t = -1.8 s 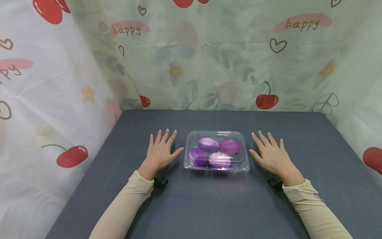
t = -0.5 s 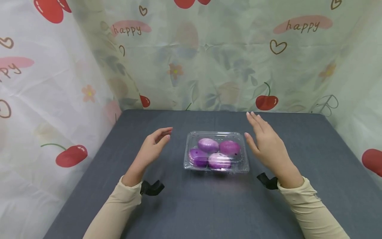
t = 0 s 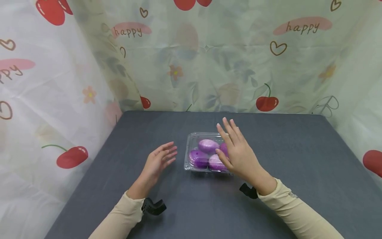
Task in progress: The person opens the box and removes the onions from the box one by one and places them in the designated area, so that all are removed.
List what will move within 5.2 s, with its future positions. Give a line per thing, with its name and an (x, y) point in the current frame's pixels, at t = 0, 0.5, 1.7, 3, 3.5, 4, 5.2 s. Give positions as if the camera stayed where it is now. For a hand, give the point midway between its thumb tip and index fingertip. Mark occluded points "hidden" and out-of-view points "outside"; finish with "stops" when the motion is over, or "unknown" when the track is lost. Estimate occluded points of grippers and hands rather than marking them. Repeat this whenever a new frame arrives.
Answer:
left hand: (172, 145) (183, 158) (186, 162) stops
right hand: (217, 137) (192, 155) (185, 162) (186, 160) (192, 161) (215, 160) (234, 158)

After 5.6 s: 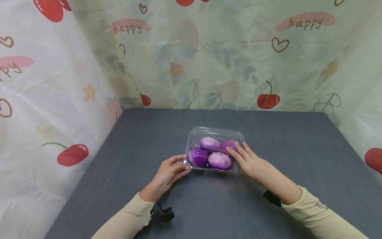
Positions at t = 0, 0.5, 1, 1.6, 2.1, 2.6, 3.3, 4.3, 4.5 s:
right hand: (235, 155) (232, 154) (236, 129) (240, 100) (238, 117) (236, 125) unknown

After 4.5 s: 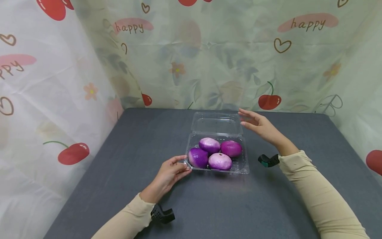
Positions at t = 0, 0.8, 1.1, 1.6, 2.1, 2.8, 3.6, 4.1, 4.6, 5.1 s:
magenta onion: (231, 149) (231, 149) (231, 149) (231, 148) (230, 149) (234, 139) (252, 125) (259, 122) (259, 125) (260, 133)
right hand: (238, 117) (227, 138) (226, 142) (225, 147) (226, 149) (228, 138) (250, 123) (256, 120) (257, 124) (258, 132)

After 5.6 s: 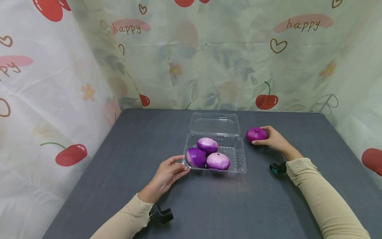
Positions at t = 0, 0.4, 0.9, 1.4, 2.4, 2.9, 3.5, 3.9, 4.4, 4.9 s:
right hand: (254, 134) (254, 135) (253, 134) (252, 134) (252, 134) (251, 134) (252, 133) (255, 118) (235, 125) (216, 150)

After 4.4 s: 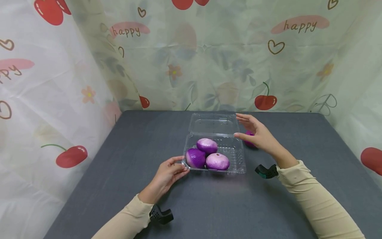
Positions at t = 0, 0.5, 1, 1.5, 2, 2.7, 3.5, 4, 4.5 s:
purple and white onion: (217, 162) (217, 162) (217, 162) (217, 161) (221, 147) (243, 123) (267, 116) (270, 118) (275, 122)
right hand: (234, 125) (215, 150) (213, 159) (212, 159) (217, 142) (241, 119) (266, 113) (271, 117) (275, 121)

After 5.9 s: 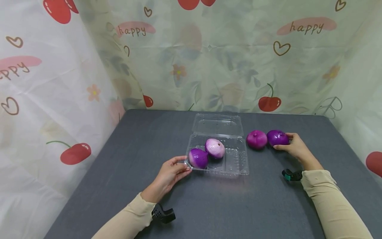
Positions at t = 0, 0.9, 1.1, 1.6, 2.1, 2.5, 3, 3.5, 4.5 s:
purple and white onion: (215, 149) (215, 149) (215, 149) (215, 149) (215, 149) (215, 149) (215, 149) (215, 148) (228, 143)

